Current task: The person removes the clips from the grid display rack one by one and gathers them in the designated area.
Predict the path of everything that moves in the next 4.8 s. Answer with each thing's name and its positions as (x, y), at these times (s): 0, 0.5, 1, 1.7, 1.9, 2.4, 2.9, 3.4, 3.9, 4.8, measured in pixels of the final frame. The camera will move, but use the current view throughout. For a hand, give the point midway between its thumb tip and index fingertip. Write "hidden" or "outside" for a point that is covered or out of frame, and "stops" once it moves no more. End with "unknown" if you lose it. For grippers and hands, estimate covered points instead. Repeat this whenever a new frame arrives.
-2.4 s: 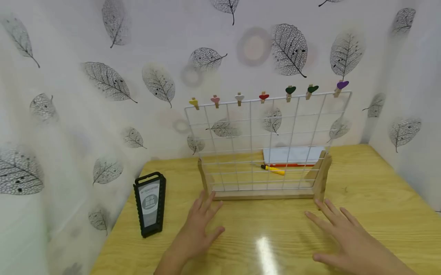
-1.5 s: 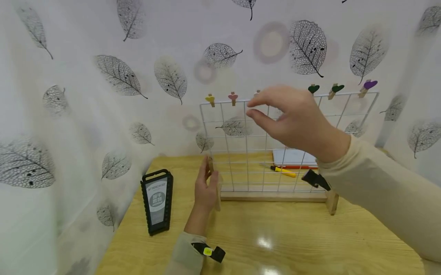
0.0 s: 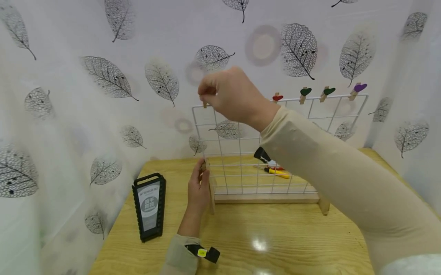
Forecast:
yellow heart clip: (205, 102) (205, 101) (213, 145) (240, 209) (242, 223) (244, 236) stops
right hand: (200, 98) (202, 97) (213, 142) (237, 207) (240, 221) (241, 233) (241, 230) (239, 228) (239, 183) (223, 100)

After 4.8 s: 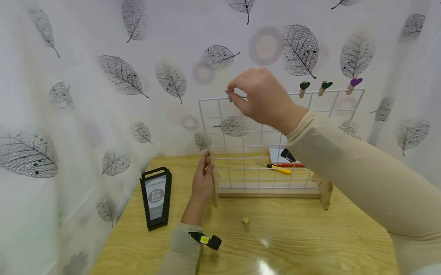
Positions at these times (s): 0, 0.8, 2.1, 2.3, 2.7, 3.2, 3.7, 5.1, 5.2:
pink heart clip: (230, 94) (229, 96) (238, 96) (245, 115) (255, 154) (260, 187) (259, 212) (259, 224) (259, 224)
right hand: (228, 93) (227, 95) (237, 92) (245, 112) (254, 151) (256, 186) (256, 209) (255, 216) (255, 212)

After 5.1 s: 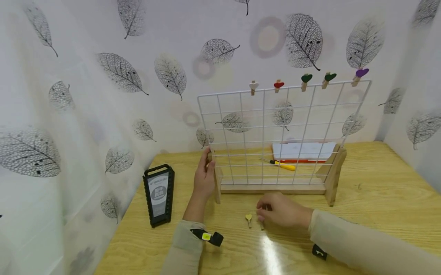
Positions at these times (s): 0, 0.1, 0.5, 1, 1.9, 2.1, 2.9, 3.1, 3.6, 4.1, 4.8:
right hand: (257, 213) (256, 209) (257, 192) (263, 146) (255, 85) (254, 84) (252, 87) (250, 83) (250, 85) (251, 85) (252, 79)

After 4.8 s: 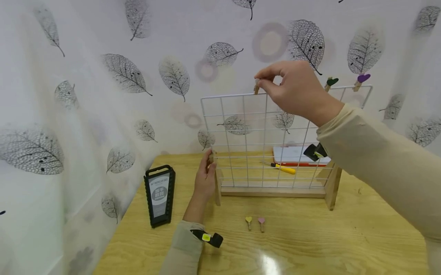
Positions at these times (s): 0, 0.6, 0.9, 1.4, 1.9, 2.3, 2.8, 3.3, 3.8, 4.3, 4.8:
white heart clip: (257, 86) (266, 125) (273, 158) (273, 203) (275, 220) stops
right hand: (256, 81) (267, 122) (275, 158) (272, 202) (274, 219) (273, 221) (273, 216) (277, 166) (281, 105) (279, 85) (277, 88)

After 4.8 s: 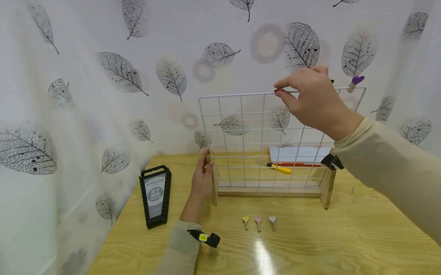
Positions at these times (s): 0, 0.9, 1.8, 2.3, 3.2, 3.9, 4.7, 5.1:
red heart clip: (278, 91) (267, 144) (248, 238) (250, 255) (252, 252) stops
right hand: (275, 89) (267, 144) (246, 240) (246, 252) (251, 223) (302, 116) (308, 81) (305, 85)

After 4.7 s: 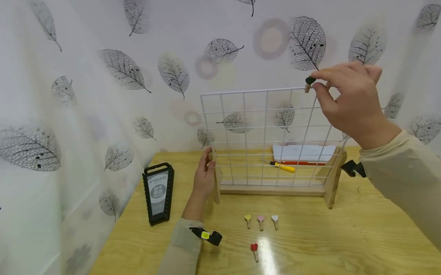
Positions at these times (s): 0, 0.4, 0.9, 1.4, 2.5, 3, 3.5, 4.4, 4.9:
green heart clip: (309, 82) (310, 86) (312, 87) (306, 103) (267, 235) (265, 246) stops
right hand: (313, 78) (310, 82) (310, 83) (307, 102) (266, 236) (263, 244) (270, 211) (333, 94) (331, 84)

